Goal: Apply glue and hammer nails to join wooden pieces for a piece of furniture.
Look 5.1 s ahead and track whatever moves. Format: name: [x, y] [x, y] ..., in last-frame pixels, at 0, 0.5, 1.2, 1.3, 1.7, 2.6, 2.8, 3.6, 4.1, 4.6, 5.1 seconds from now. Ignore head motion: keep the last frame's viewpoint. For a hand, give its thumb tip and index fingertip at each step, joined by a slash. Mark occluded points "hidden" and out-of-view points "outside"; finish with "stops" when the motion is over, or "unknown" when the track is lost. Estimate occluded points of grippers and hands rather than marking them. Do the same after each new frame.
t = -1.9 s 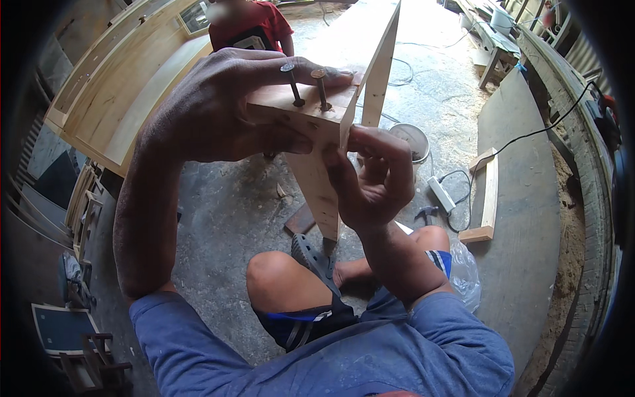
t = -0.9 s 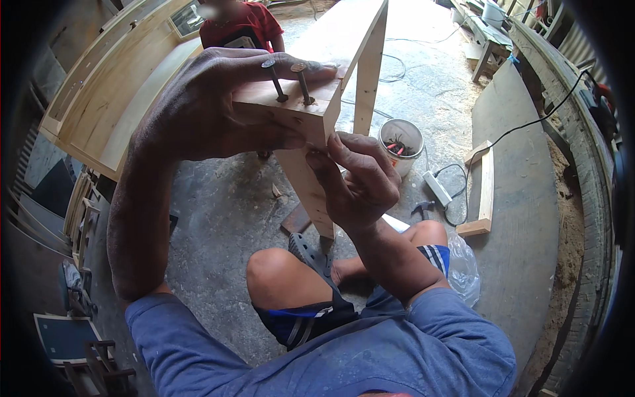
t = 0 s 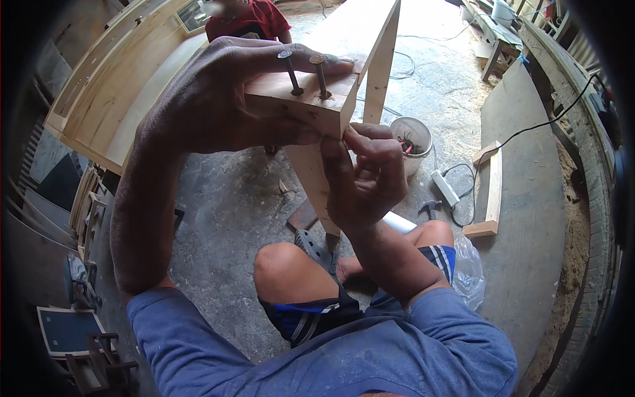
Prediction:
claw hammer: [432, 209] [432, 209] [432, 209] [432, 209] [432, 209] [432, 209] [432, 209] [432, 209] [432, 209] [433, 210] [477, 122]
left hand: [301, 140]/[334, 67] [304, 134]/[344, 68] [302, 132]/[341, 65] [302, 131]/[341, 65] [310, 134]/[347, 68] [295, 132]/[332, 67] [297, 130]/[334, 65] [291, 138]/[326, 64] [296, 130]/[335, 68] [294, 134]/[332, 72] [290, 135]/[326, 68]
right hand: [320, 147]/[348, 138] [323, 151]/[346, 133] [320, 150]/[342, 138] [320, 151]/[340, 139] [326, 149]/[353, 133] [320, 151]/[336, 136] [319, 148]/[334, 136] [318, 150]/[338, 138] [417, 173]/[420, 170] [434, 222]/[441, 218] [481, 145]/[479, 122]

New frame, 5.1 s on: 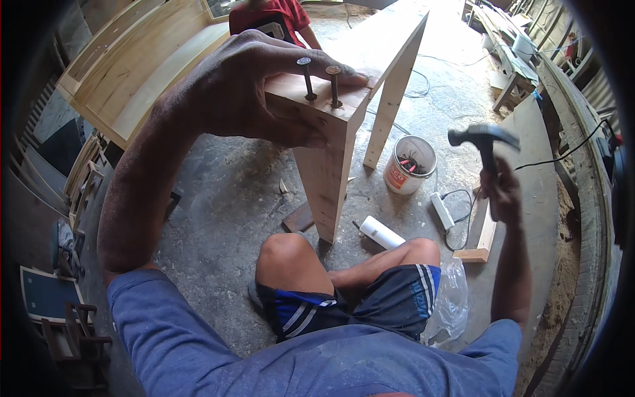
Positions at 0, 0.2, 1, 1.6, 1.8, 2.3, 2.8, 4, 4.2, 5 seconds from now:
claw hammer: [487, 157] [504, 89] [424, 27] [445, 72] [442, 69] [445, 68] [452, 70] [450, 13] [444, 61] hidden
left hand: [308, 140]/[354, 82] [309, 143]/[353, 78] [306, 139]/[346, 78] [308, 139]/[342, 80] [303, 143]/[341, 73] [269, 136]/[281, 123] [286, 131]/[304, 98] [288, 131]/[305, 99] [287, 133]/[295, 102] [274, 77]/[291, 68]
right hand: [484, 175]/[485, 152] [518, 129]/[519, 87] [499, 40]/outside [490, 119]/[480, 74] [488, 120]/[476, 84] [490, 119]/[478, 74] [496, 123]/[481, 78] [498, 73]/[484, 28] [496, 113]/[481, 60] unknown

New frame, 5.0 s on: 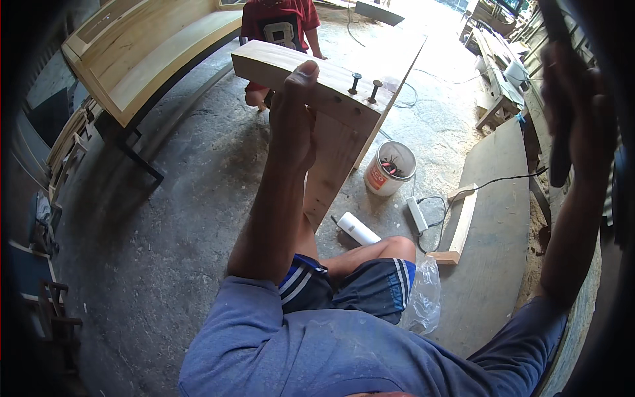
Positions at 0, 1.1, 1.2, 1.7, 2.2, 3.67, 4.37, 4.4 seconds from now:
wooden leg frame: [349, 121] [348, 122] [352, 124] [351, 128] [356, 121] [367, 114] stops
claw hammer: [561, 69] [574, 99] [434, 71] [438, 89] [444, 97] [499, 73] [555, 173] [554, 182]
left hand: [304, 67]/[311, 63] [301, 67]/[309, 65] [301, 69]/[309, 65] [260, 85]/[266, 81] [324, 115]/[342, 65] [355, 135]/[346, 67] [355, 134]/[350, 65] [355, 134]/[351, 65]
right hand: [548, 64]/[534, 45] [558, 62]/[538, 49] [512, 97]/[497, 63] [469, 147]/[459, 96] [468, 142]/[467, 94] [517, 118]/[517, 99] [520, 111]/[516, 82] [526, 110]/[523, 81]

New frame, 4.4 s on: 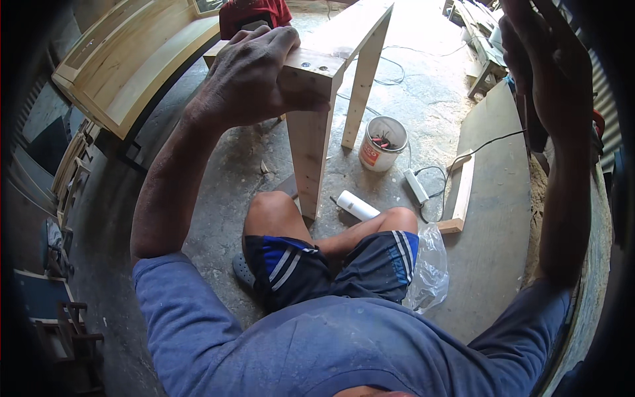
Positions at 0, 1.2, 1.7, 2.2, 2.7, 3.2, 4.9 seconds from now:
wooden leg frame: [322, 84] [325, 98] [266, 112] [219, 127] [188, 160] [208, 130] hidden
claw hammer: [534, 119] [372, 203] [373, 200] [366, 209] [308, 211] [322, 202] hidden
left hand: [314, 107]/[297, 45] [306, 60]/[290, 38] unknown
right hand: [479, 46]/[473, 20] [366, 207]/[375, 196] [365, 206]/[377, 197] [356, 218]/[362, 217] [318, 225]/[316, 218] [331, 203]/[330, 203] unknown

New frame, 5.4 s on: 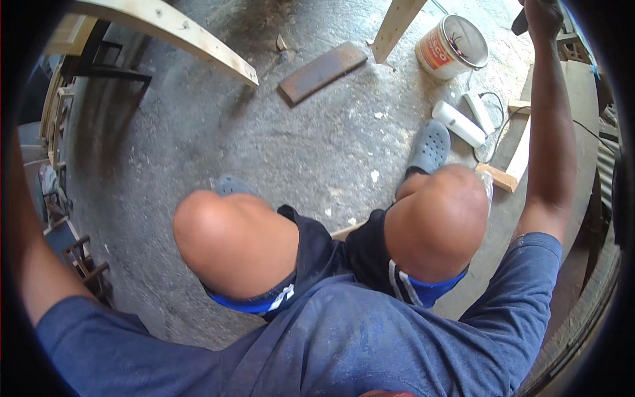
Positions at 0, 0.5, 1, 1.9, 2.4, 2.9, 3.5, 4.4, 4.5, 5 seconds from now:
claw hammer: [521, 22] outside hidden hidden hidden hidden hidden hidden hidden hidden

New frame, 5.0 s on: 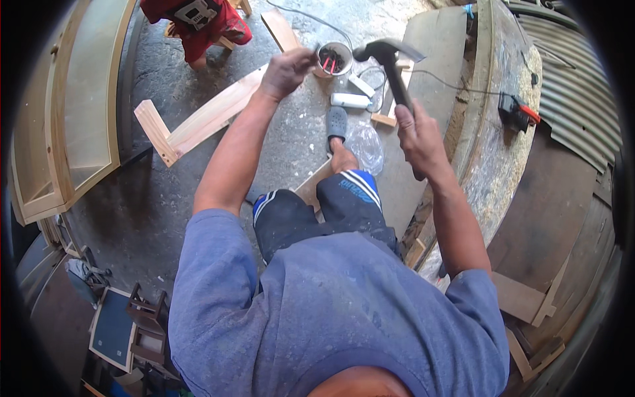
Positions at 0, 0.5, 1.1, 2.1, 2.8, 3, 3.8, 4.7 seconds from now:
claw hammer: [395, 81] [372, 73] [401, 72] [391, 51] [287, 33] [287, 31] [152, 149] [153, 147]
metal nail punch: [315, 51] [316, 58] [297, 38] [308, 40] [144, 158] [147, 156] [162, 144] [164, 138]
left hand: [313, 59]/[315, 53] [314, 63]/[316, 56] [304, 53]/[307, 48] [305, 50]/[308, 44] [156, 153]/[154, 152] [160, 153]/[158, 151] [165, 153]/[163, 149] [170, 145]/[164, 142]
right hand: [396, 107]/[401, 113] [380, 100]/[385, 103] [399, 97]/[398, 108] [370, 81]/[378, 86] [277, 55]/[282, 54] [278, 52]/[285, 51] [174, 173]/[173, 152] [173, 174]/[188, 156]

